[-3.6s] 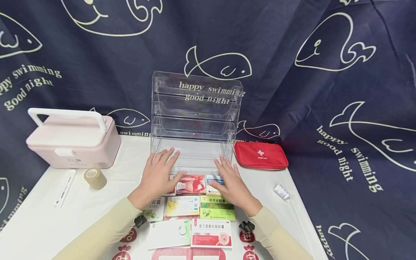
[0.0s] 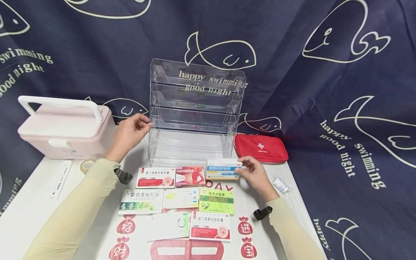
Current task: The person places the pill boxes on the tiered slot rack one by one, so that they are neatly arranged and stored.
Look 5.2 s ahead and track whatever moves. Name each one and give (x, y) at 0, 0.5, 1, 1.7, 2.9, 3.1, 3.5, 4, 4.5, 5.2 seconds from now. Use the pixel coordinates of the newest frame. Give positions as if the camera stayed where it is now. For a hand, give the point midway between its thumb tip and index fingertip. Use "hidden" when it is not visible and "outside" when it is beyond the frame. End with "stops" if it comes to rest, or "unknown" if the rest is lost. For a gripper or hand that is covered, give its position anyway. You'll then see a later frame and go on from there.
blue and white pill box: (224, 170) (202, 128) (185, 65) (176, 67) stops
lime green pill box: (216, 201) (216, 201) (216, 201) (216, 201) (216, 201) (216, 201) (216, 201) (216, 202) (217, 202) (220, 190)
right hand: (241, 166) (223, 121) (208, 59) (194, 60) (194, 67) (209, 100) (235, 174) (231, 197) (232, 198) (237, 190)

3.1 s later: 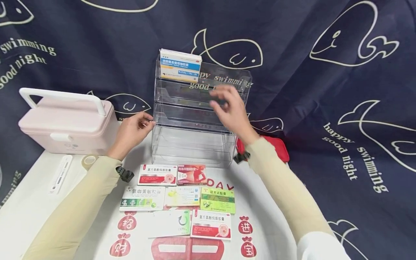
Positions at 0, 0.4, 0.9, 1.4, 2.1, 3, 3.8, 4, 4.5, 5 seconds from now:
lime green pill box: (218, 200) (218, 200) (218, 200) (218, 199) (221, 188) (224, 171) (232, 60) (230, 63) (227, 66) (227, 72)
right hand: (215, 99) (237, 173) (233, 195) (233, 196) (239, 189) (243, 170) (253, 55) (250, 56) (245, 59) (245, 66)

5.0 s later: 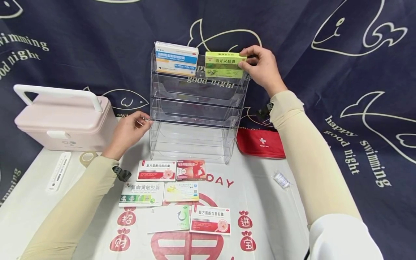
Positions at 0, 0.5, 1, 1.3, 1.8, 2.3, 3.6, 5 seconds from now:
white and red pill box: (210, 220) (210, 220) (210, 220) (210, 220) (210, 220) (210, 220) (212, 213) (211, 198)
right hand: (244, 59) (247, 62) (248, 61) (249, 61) (253, 93) (232, 190) (230, 207) (231, 194)

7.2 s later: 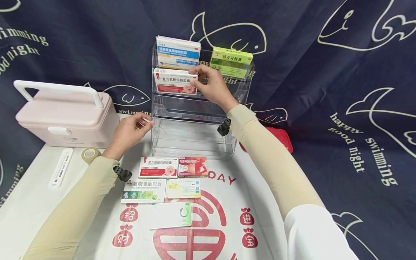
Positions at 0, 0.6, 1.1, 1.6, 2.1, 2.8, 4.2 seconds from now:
right hand: (194, 77) (194, 79) (201, 90) (208, 171) (200, 184) (202, 190) (204, 188)

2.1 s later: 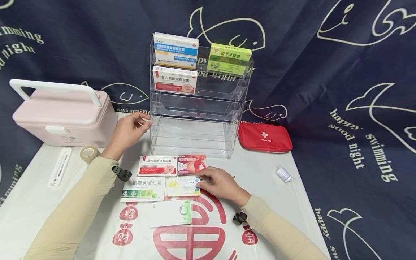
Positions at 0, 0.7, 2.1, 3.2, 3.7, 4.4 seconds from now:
white and yellow pill box: (183, 186) (185, 189) (188, 187) (208, 134) (225, 76) (224, 83)
right hand: (200, 182) (201, 188) (204, 186) (226, 133) (245, 74) (240, 77)

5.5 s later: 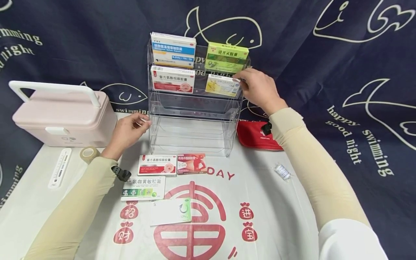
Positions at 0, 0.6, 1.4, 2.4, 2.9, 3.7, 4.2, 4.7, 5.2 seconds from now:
red pill box: (192, 163) (192, 163) (192, 166) (192, 167) (195, 162) (196, 155) (179, 98) (167, 98) (168, 103)
right hand: (243, 80) (209, 160) (209, 161) (206, 165) (210, 161) (209, 154) (195, 97) (181, 94) (182, 100)

